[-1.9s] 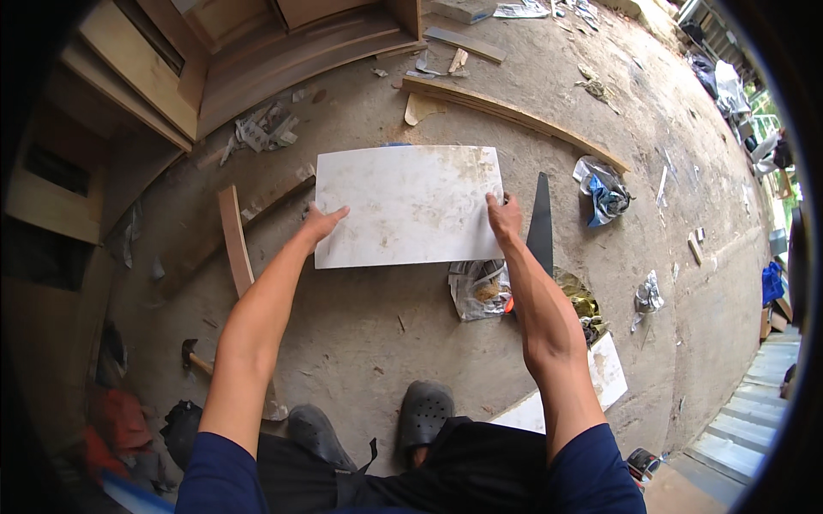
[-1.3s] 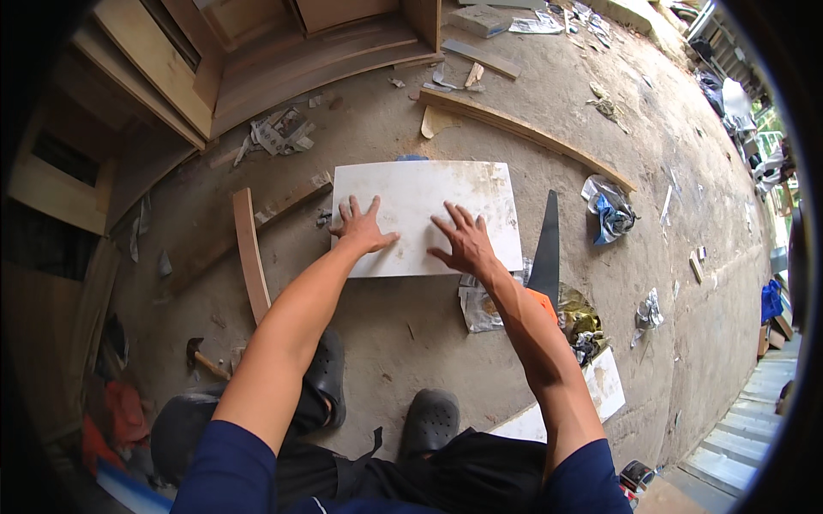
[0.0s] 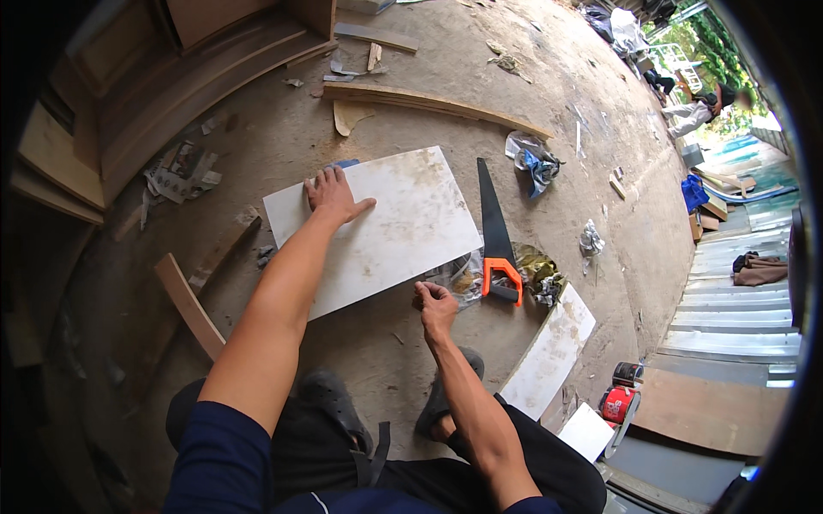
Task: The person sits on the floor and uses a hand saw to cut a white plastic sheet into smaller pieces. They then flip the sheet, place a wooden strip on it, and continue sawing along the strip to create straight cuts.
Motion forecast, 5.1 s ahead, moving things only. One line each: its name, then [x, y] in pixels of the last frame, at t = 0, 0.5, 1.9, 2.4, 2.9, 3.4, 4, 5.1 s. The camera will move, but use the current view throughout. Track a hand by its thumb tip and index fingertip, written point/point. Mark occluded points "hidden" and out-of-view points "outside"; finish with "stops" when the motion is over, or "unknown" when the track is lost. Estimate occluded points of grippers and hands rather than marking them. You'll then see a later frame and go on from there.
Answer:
white and blue rectangular sheet: [374, 229] [376, 226] [376, 237] [370, 241] [363, 241] [369, 231] [378, 225] [361, 223]
left hand: [372, 203]/[334, 166] [342, 208]/[289, 186] [255, 193]/[255, 207] [252, 199]/[249, 207] [249, 201]/[249, 210] [253, 198]/[255, 201] [294, 187]/[287, 195] [284, 218]/[290, 228]
right hand: [421, 282]/[421, 287] [464, 258]/[458, 268] [473, 177]/[477, 185] [420, 200]/[442, 176] [404, 198]/[431, 171] [453, 205]/[452, 211] [454, 186]/[461, 205] [444, 212]/[432, 223]

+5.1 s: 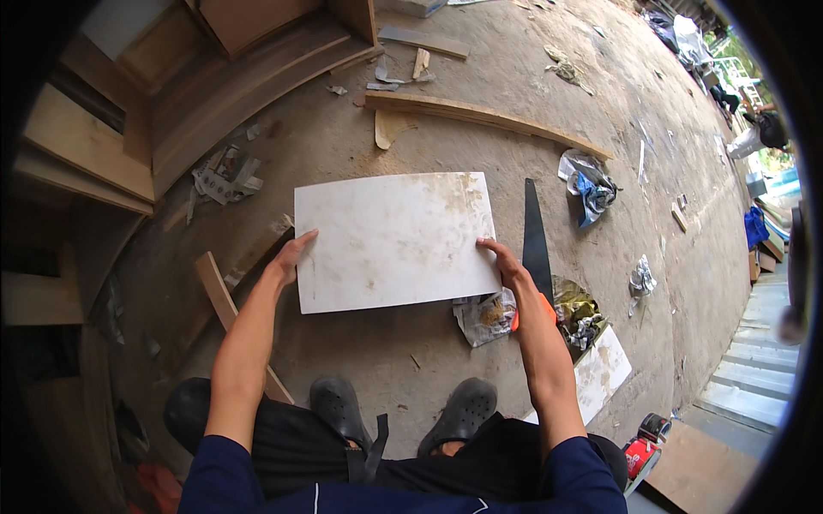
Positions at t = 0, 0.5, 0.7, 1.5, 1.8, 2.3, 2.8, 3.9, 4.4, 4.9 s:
white and blue rectangular sheet: [396, 240] [486, 268] [508, 289] [534, 310] [463, 276] [408, 276] stops
blue painted block: hidden [358, 235] [386, 232] [385, 278] [345, 284] hidden hidden hidden hidden hidden
left hand: [319, 229]/[329, 236] [363, 189]/[340, 181] [412, 194]/[374, 166] [402, 232]/[372, 209] [342, 219]/[340, 228] [325, 254]/[298, 246] [379, 296]/[368, 265] [345, 286]/[330, 266] [363, 286]/[337, 265] [387, 259]/[348, 237]
right hand: [485, 237]/[474, 245] [580, 232]/[573, 262] [607, 248]/[605, 281] [632, 247]/[633, 286] [570, 228]/[565, 257] [499, 236]/[507, 252] [391, 305]/[385, 275] [380, 270]/[378, 239] [504, 244]/[504, 257] [494, 259]/[503, 264]

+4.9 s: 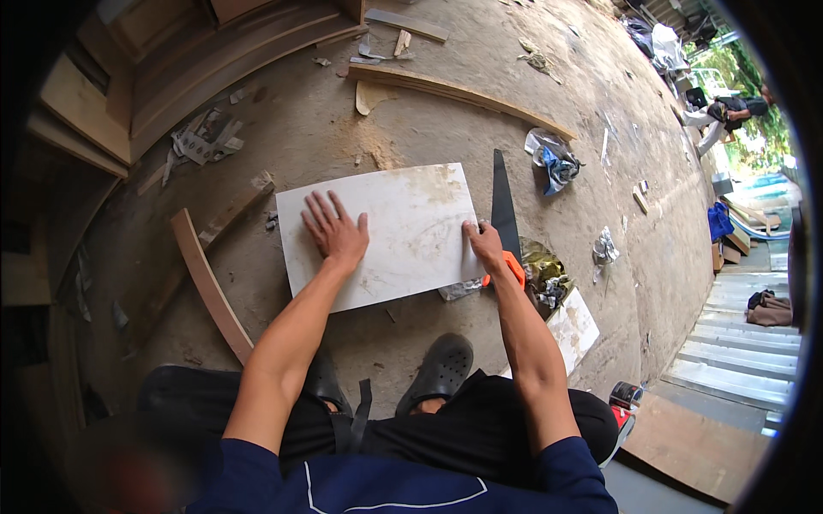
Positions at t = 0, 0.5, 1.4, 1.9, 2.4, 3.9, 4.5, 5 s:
white and blue rectangular sheet: [381, 235] [386, 224] [356, 228] [366, 228] stops
left hand: [365, 214]/[329, 192] [256, 183]/[252, 208] [271, 241]/[275, 253] [325, 227]/[307, 201] unknown
right hand: [464, 220]/[471, 228] [499, 195]/[483, 229] [445, 198]/[448, 178] [391, 203]/[399, 176] [467, 187]/[485, 171] [374, 238]/[381, 206] [369, 234]/[376, 204] [449, 253]/[453, 251]

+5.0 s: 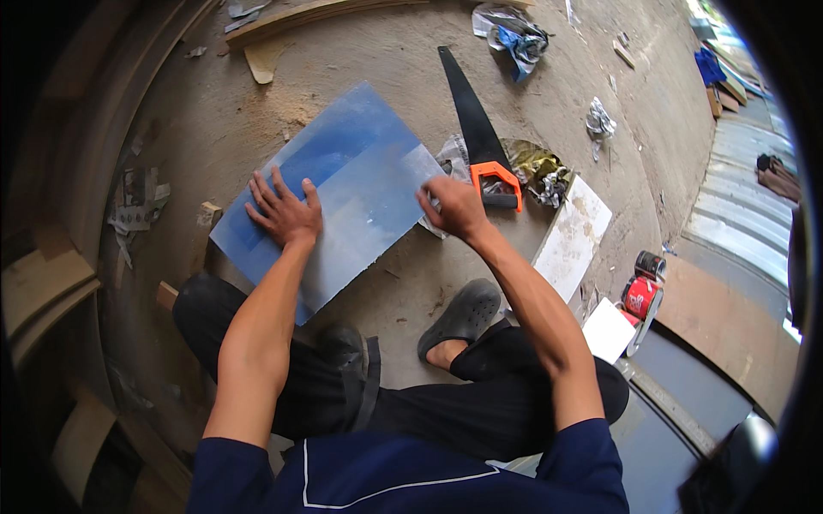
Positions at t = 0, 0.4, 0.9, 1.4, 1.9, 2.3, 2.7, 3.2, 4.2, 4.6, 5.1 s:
flat reddish wooden strip: [167, 297] [167, 297] [167, 297] [221, 338] [204, 347] [222, 297] [337, 244] [342, 202] [337, 200] [349, 218] [324, 220]
left hand: [306, 181]/[271, 165] [303, 178]/[271, 163] [261, 302]/[246, 309] [287, 334]/[261, 352] [245, 356]/[243, 359] [287, 304]/[282, 274] [357, 299]/[380, 240] [372, 253]/[347, 239] [390, 228]/[364, 233] [355, 237]/[308, 228] [363, 233]/[297, 219]
right hand: [421, 197]/[425, 192] [402, 268]/[407, 266] [399, 267]/[407, 264] [403, 279]/[401, 270] [341, 171]/[339, 174] [318, 202]/[335, 189] [294, 170]/[306, 182] [307, 183]/[308, 184] [366, 219]/[352, 174] [360, 232]/[356, 173] [368, 224]/[362, 175]

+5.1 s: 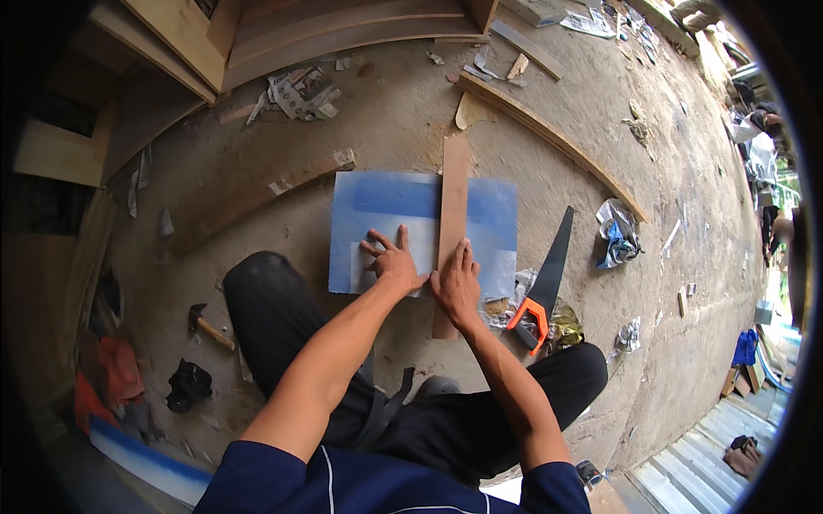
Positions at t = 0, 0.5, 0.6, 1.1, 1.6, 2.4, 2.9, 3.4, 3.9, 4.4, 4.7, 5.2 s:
white and blue rectangular sheet: [423, 234] [423, 234] [423, 234] [423, 234] [426, 234] [425, 250] [425, 255] [425, 241] stops
flat reddish wooden strip: [453, 234] [443, 222] [444, 223] [472, 233] [478, 250] [478, 250] [478, 250] [479, 242] [457, 236] [459, 233] stops
small thin nail: hidden hidden hidden hidden hidden hidden hidden [486, 237] [480, 245] [473, 248] stops
left hand: [428, 277]/[397, 225] [431, 281]/[405, 228] [429, 283]/[404, 228] [424, 280]/[400, 221] [372, 239]/[340, 207] [368, 257]/[326, 237] [366, 262]/[323, 241] [417, 271]/[420, 214] [421, 283]/[425, 220] unknown
right hand: [438, 274]/[467, 240] [442, 276]/[471, 246] [442, 278]/[471, 248] [451, 274]/[485, 243] [505, 256]/[539, 246] [486, 288]/[521, 267] [485, 292]/[520, 267] [449, 258]/[485, 228] [444, 267]/[481, 237] [441, 269]/[473, 243] stops

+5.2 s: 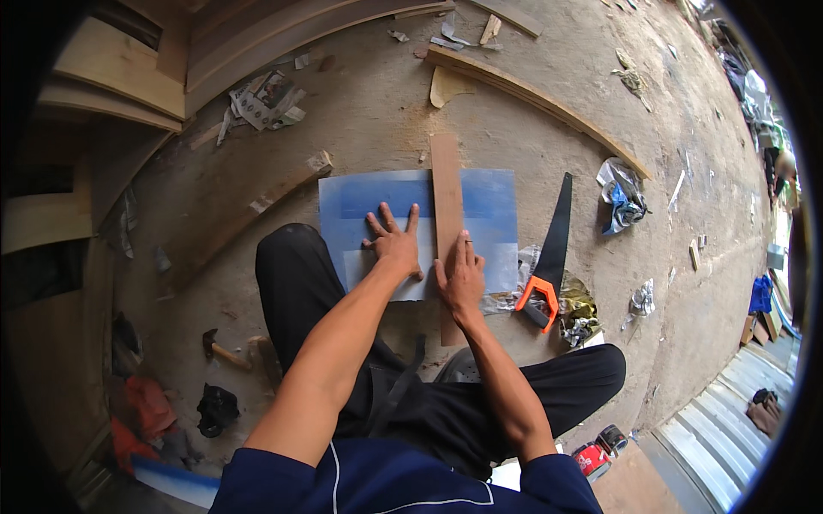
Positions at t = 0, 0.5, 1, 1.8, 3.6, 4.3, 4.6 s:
flat reddish wooden strip: [449, 235] [447, 227] [448, 223] [443, 233] [459, 239] [460, 248] [461, 246]
left hand: [420, 276]/[413, 206] [418, 278]/[414, 208] [418, 278]/[414, 208] [420, 278]/[413, 206] [437, 259]/[449, 189] stops
right hand: [439, 264]/[464, 233] [440, 265]/[463, 234] [438, 267]/[460, 237] [436, 268]/[460, 237] [448, 277]/[462, 238] [460, 285]/[456, 247] [459, 286]/[455, 246]

